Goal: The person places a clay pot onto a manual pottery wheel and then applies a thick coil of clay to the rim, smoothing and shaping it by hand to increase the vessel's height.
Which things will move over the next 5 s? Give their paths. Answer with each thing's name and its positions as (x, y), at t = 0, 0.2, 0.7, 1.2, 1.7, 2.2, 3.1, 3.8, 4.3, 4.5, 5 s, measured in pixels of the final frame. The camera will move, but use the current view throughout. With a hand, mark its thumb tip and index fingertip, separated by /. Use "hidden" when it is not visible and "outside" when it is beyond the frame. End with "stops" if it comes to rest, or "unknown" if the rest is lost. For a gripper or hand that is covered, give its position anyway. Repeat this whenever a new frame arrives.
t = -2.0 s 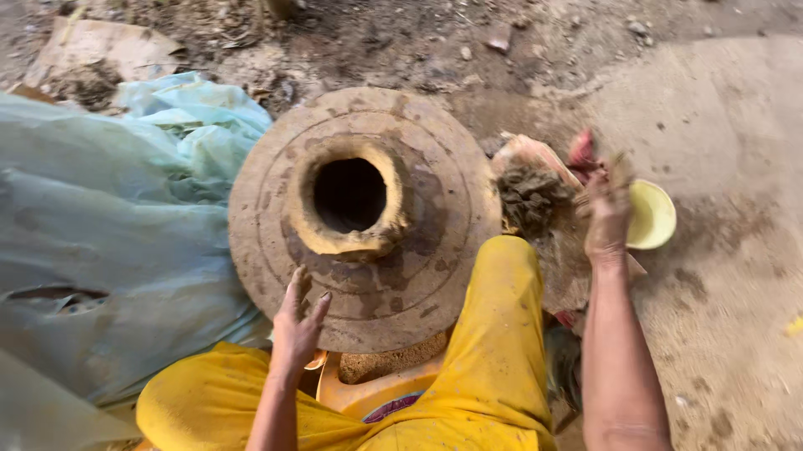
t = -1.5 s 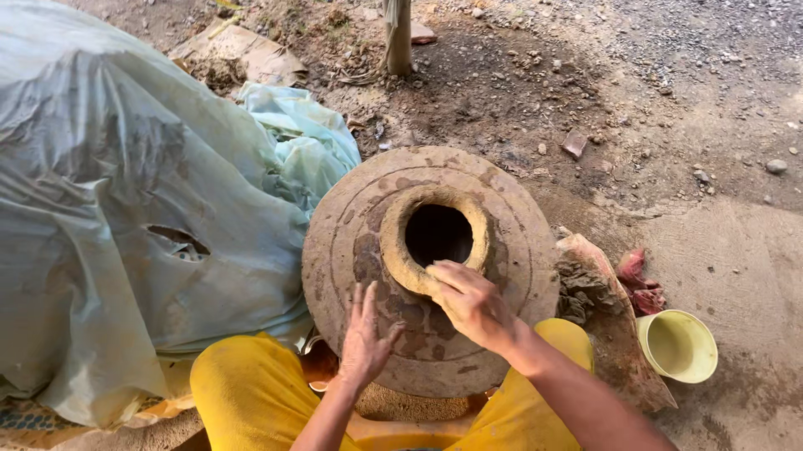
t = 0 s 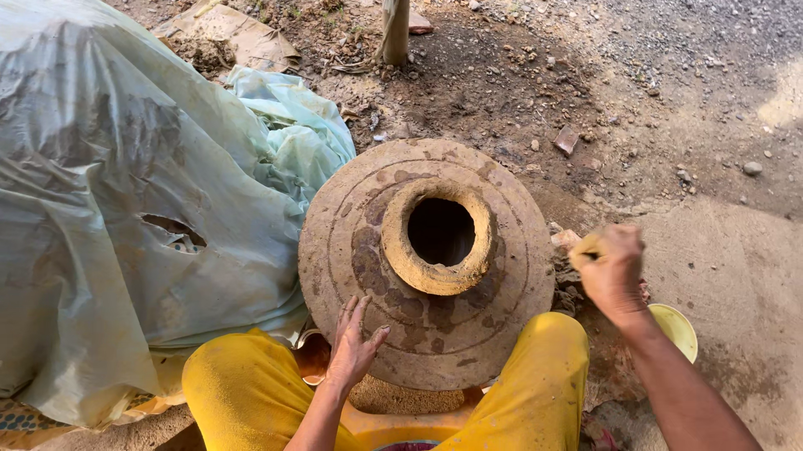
left hand: (388, 331)/(367, 295) (382, 330)/(363, 295) (383, 327)/(368, 290) (388, 324)/(373, 286) (378, 315)/(361, 281) (450, 220)/(459, 158) (454, 203)/(472, 160) (465, 193)/(500, 153) (466, 191)/(496, 151) (471, 208)/(482, 152) (467, 206)/(483, 151)
right hand: (581, 243)/(576, 258) (677, 225)/(688, 216) (598, 315)/(632, 286) (519, 263)/(518, 262) (473, 267)/(453, 247) (509, 340)/(507, 313) (457, 364)/(455, 341) (491, 302)/(502, 281) (465, 339)/(478, 314) (463, 347)/(472, 326) (491, 309)/(501, 297)

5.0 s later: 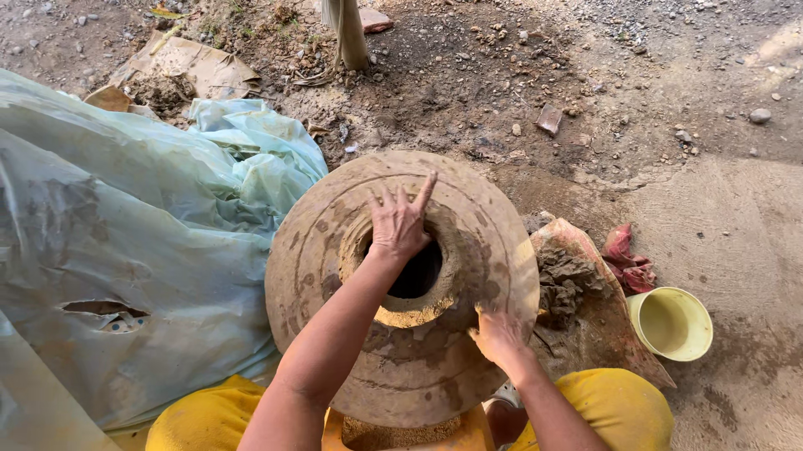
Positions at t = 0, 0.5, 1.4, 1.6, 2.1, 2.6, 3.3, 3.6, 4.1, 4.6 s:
left hand: (424, 231)/(428, 172) (422, 239)/(429, 174) (429, 213)/(460, 179) (431, 222)/(451, 165) (430, 222)/(449, 175) (436, 220)/(465, 188) (429, 221)/(456, 181) (429, 238)/(440, 177) (421, 217)/(448, 169) (429, 216)/(452, 185)
right hand: (468, 332)/(481, 315) (440, 371)/(452, 341) (451, 363)/(463, 337) (435, 374)/(449, 342) (470, 326)/(480, 294) (440, 362)/(453, 330) (467, 331)/(479, 309) (455, 347)/(472, 327) (468, 337)/(480, 325) (442, 366)/(454, 335)

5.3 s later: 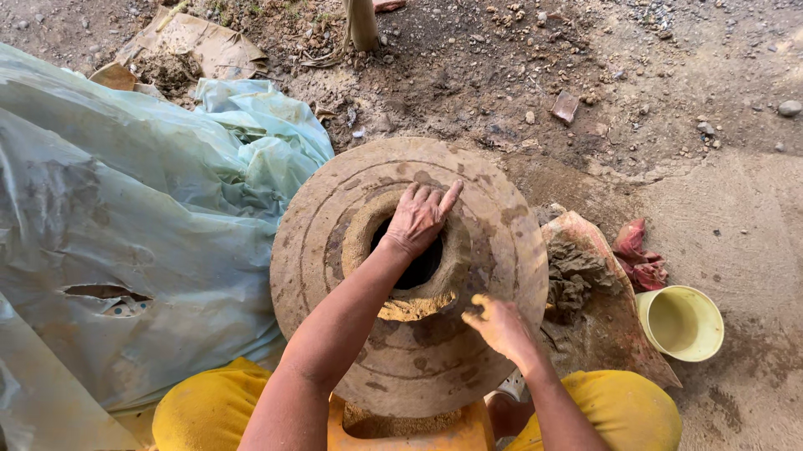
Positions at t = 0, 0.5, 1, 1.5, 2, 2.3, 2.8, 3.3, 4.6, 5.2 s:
round pottery wheel: (409, 277) (409, 285) (409, 286) (406, 288) (405, 286) (406, 287) (405, 285) (408, 288) (410, 277) (414, 296)
left hand: (437, 211)/(456, 181) (437, 235)/(458, 179) (446, 223)/(475, 189) (437, 220)/(465, 190) (438, 235)/(452, 179) (441, 221)/(466, 188) (435, 221)/(464, 187) (431, 232)/(450, 174) (421, 230)/(446, 187) (452, 277)/(452, 245)
right hand: (465, 319)/(475, 301) (460, 342)/(475, 311) (442, 367)/(455, 334) (471, 330)/(489, 303) (454, 355)/(473, 322) (445, 369)/(460, 334) (441, 365)/(450, 334) (458, 346)/(469, 322) (463, 332)/(470, 301) (474, 321)/(476, 260)

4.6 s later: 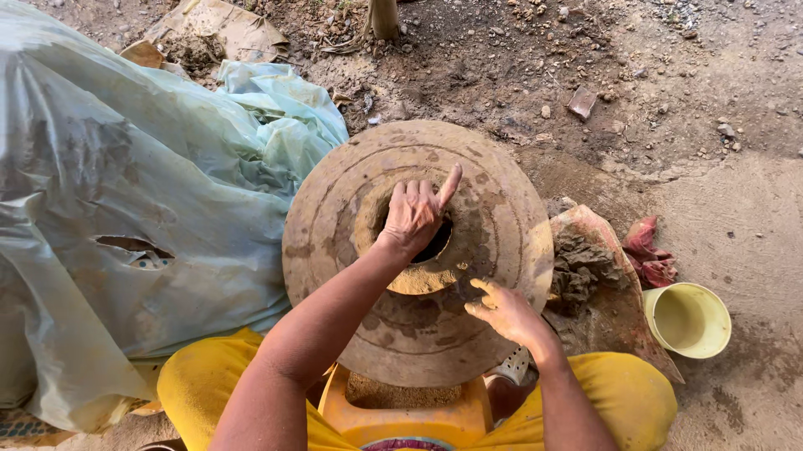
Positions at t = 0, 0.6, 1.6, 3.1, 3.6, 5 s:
round pottery wheel: (418, 253) (422, 263) (409, 247) (412, 239) stops
left hand: (431, 205)/(458, 162) (461, 246)/(463, 215) (301, 257)/(262, 251) (325, 324)/(303, 328) (333, 321)/(309, 327) (441, 368)/(455, 377)
right hand: (467, 308)/(476, 279) (481, 286)/(485, 229) (558, 241)/(556, 228) (479, 221)/(484, 212) stops

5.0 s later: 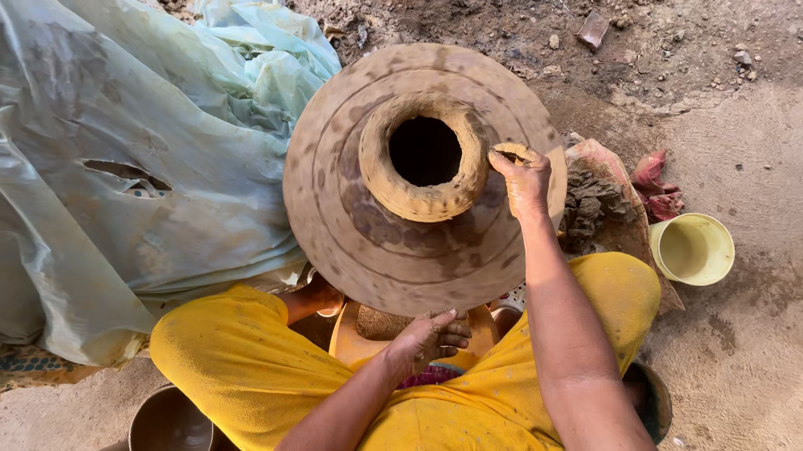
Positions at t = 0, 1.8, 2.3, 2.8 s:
round pottery wheel: (424, 180) (447, 175) stops
left hand: (453, 310)/(467, 319) (173, 276)/(177, 262) unknown
right hand: (493, 157)/(497, 147) (798, 216)/outside (653, 359)/(640, 363) (580, 367)/(583, 368)

